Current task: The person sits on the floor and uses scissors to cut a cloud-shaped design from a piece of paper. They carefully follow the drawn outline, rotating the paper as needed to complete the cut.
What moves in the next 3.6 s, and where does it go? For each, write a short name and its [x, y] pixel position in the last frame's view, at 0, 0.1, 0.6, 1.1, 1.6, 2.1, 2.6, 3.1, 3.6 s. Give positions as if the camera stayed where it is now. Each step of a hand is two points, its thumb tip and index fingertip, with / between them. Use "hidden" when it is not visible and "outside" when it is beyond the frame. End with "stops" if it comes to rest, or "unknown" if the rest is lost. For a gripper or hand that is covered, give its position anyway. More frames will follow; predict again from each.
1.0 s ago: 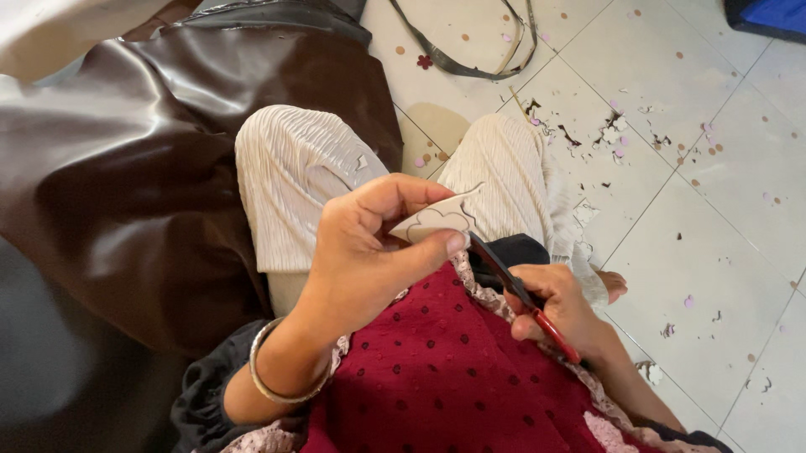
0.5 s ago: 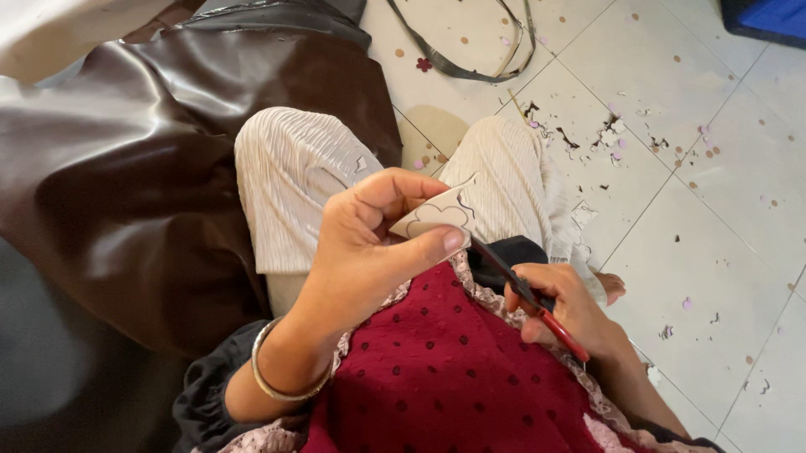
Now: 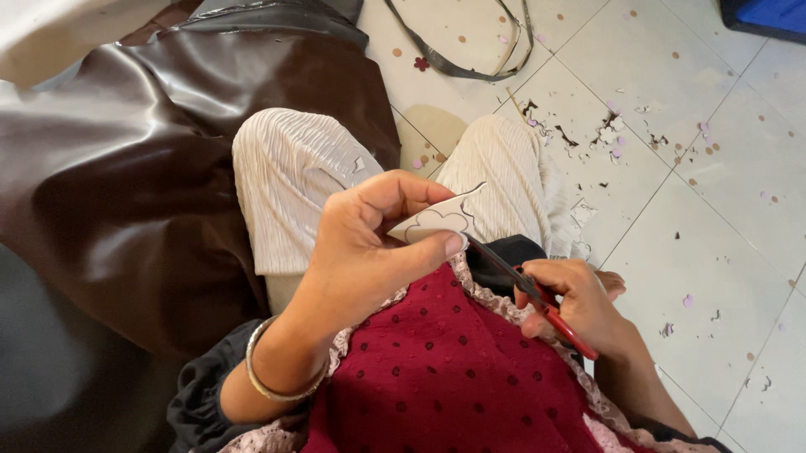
white paper piece with drawn cloud outline: [437, 219] [438, 216] [443, 209] [467, 226] [476, 234] [481, 241] [485, 246] [490, 255] [487, 256]
red-handled scissors: [529, 291] [530, 288] [527, 279] [526, 286] [517, 287] [512, 291] [513, 296] [516, 294] [521, 290]
left hand: [452, 239]/[452, 202] [455, 236]/[452, 199] [455, 218]/[450, 197] [467, 226]/[450, 202] [474, 235]/[454, 215] [474, 240]/[451, 223] [477, 243]/[453, 226] [484, 252]/[461, 234] [482, 253]/[463, 226]
right hand: [529, 333]/[533, 307] [529, 332]/[535, 306] [526, 327]/[522, 297] [529, 328]/[508, 301] [519, 326]/[498, 306] [516, 330]/[500, 310] [515, 330]/[500, 311] [521, 330]/[495, 309] [529, 332]/[515, 307]

